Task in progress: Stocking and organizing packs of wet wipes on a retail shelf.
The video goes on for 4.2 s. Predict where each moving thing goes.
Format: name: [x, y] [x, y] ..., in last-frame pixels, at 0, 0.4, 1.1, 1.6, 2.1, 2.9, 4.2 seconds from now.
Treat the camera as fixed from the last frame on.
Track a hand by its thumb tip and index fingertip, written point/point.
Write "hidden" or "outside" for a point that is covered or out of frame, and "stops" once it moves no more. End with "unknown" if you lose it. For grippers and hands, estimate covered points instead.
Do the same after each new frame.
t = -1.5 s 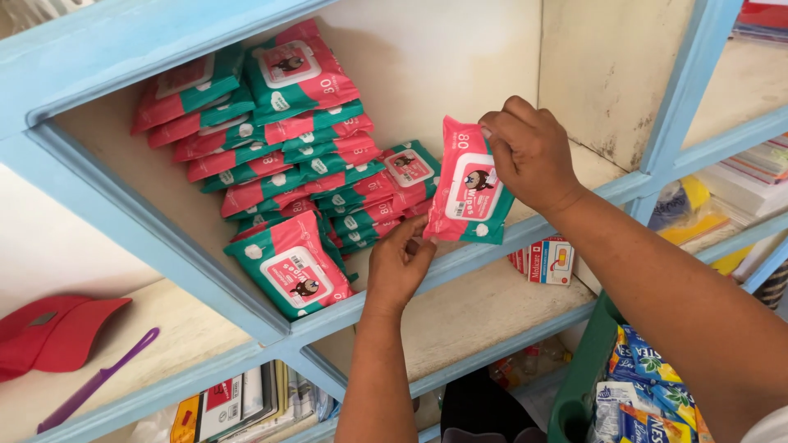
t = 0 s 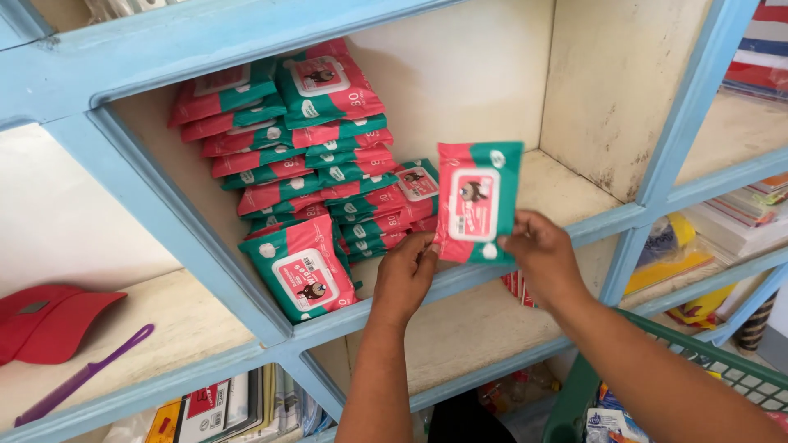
pink and green wet wipes pack: [475, 203] [435, 193] [428, 188] [422, 179] [417, 180] [437, 180] [437, 180]
left hand: [434, 248]/[433, 236] [423, 241]/[419, 231] [418, 248]/[416, 214] [422, 249]/[422, 224] [423, 250]/[425, 233] [423, 254]/[425, 242] [415, 257]/[423, 244]
right hand: [502, 240]/[498, 219] [466, 209]/[458, 191] [441, 218]/[442, 192] [439, 210]/[427, 185] [440, 203]/[441, 175] [601, 346]/[595, 335] outside

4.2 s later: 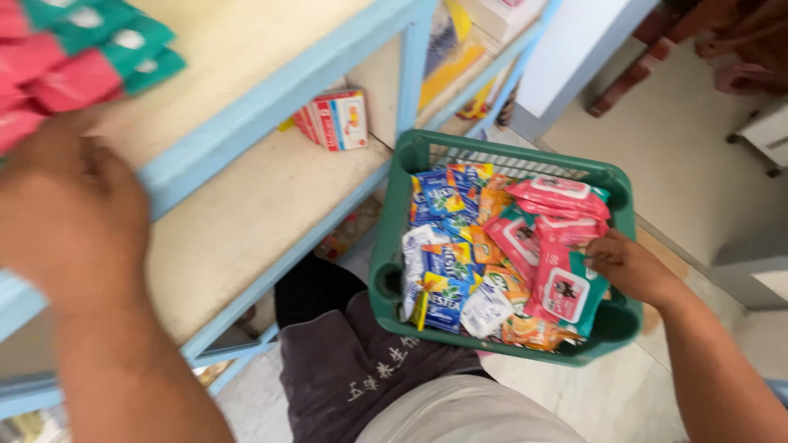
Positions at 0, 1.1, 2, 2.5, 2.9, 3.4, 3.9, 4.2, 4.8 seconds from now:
pink and green wet wipes pack: [566, 293] [213, 66] [172, 25] [225, 95] [257, 138] [225, 104] [241, 88] outside outside
left hand: [87, 163]/[95, 135] [140, 146]/[126, 114] [149, 140]/[143, 129] [164, 146]/[156, 156] [163, 151]/[157, 159] [169, 154]/[161, 166] [181, 157]/[177, 155] [136, 122]/[130, 117] [39, 86]/[40, 91]
right hand: [590, 266]/[584, 257] outside outside [276, 92]/outside [302, 169]/[362, 89] [296, 117]/[300, 76] [294, 144]/[276, 84] [236, 63]/outside [133, 19]/outside

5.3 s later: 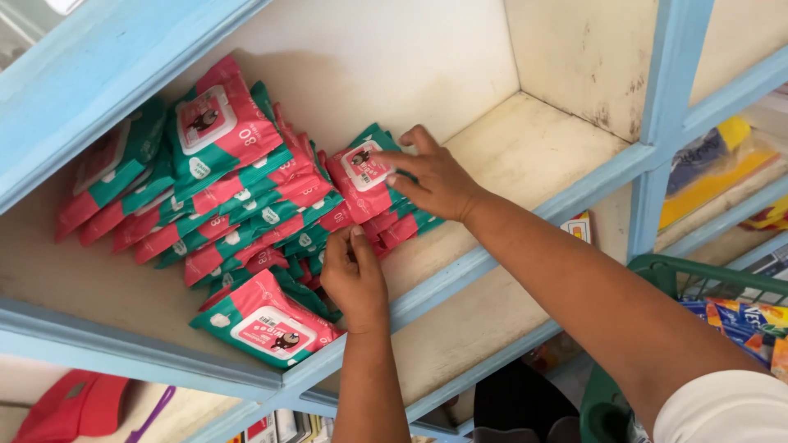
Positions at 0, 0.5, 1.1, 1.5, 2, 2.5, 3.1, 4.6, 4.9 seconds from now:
pink and green wet wipes pack: outside outside outside outside outside outside outside [736, 388] [723, 382]
left hand: [356, 231]/[357, 233] [360, 234]/[350, 215] [362, 237]/[359, 217] [363, 239]/[361, 222] [358, 242]/[356, 227] [352, 245]/[357, 233] [354, 241]/[362, 226] [380, 240]/[383, 228] [393, 236]/[395, 224]
right hand: [393, 179]/[378, 158] [391, 175]/[373, 158] [387, 194]/[369, 161] [396, 202]/[369, 165] [389, 227]/[384, 167] [582, 385]/[576, 367] outside [761, 418]/[749, 420] [759, 410]/[755, 411]

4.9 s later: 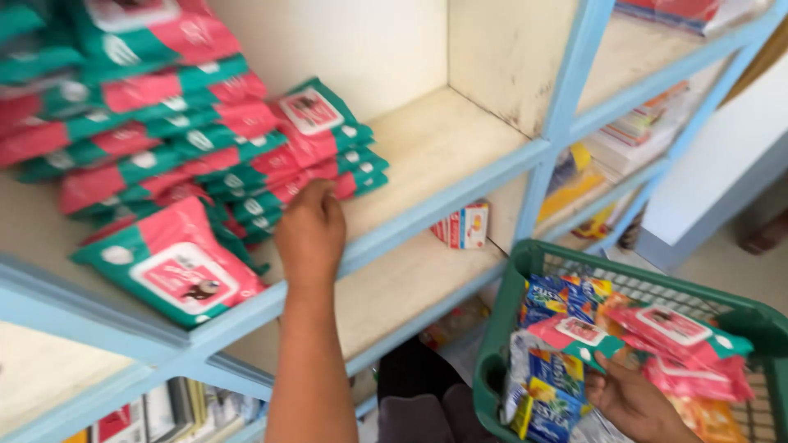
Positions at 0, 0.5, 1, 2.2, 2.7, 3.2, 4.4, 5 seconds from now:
pink and green wet wipes pack: [579, 337] [476, 256] [390, 207] [352, 122] [305, 109] [297, 103] [293, 94] [304, 86]
left hand: [328, 197]/[330, 185] [338, 215]/[339, 203] [348, 246]/[349, 221] [343, 188]/[328, 146] [311, 174]/[303, 138] [307, 182]/[302, 147] [311, 186]/[315, 173] [308, 185]/[312, 170]
right hand: [601, 355]/[598, 356] [497, 291]/[486, 276] [420, 224]/[415, 216] [383, 155]/[367, 126] [334, 130]/[323, 95] [325, 121]/[308, 94] [310, 159]/[298, 104] [346, 118]/[342, 91]

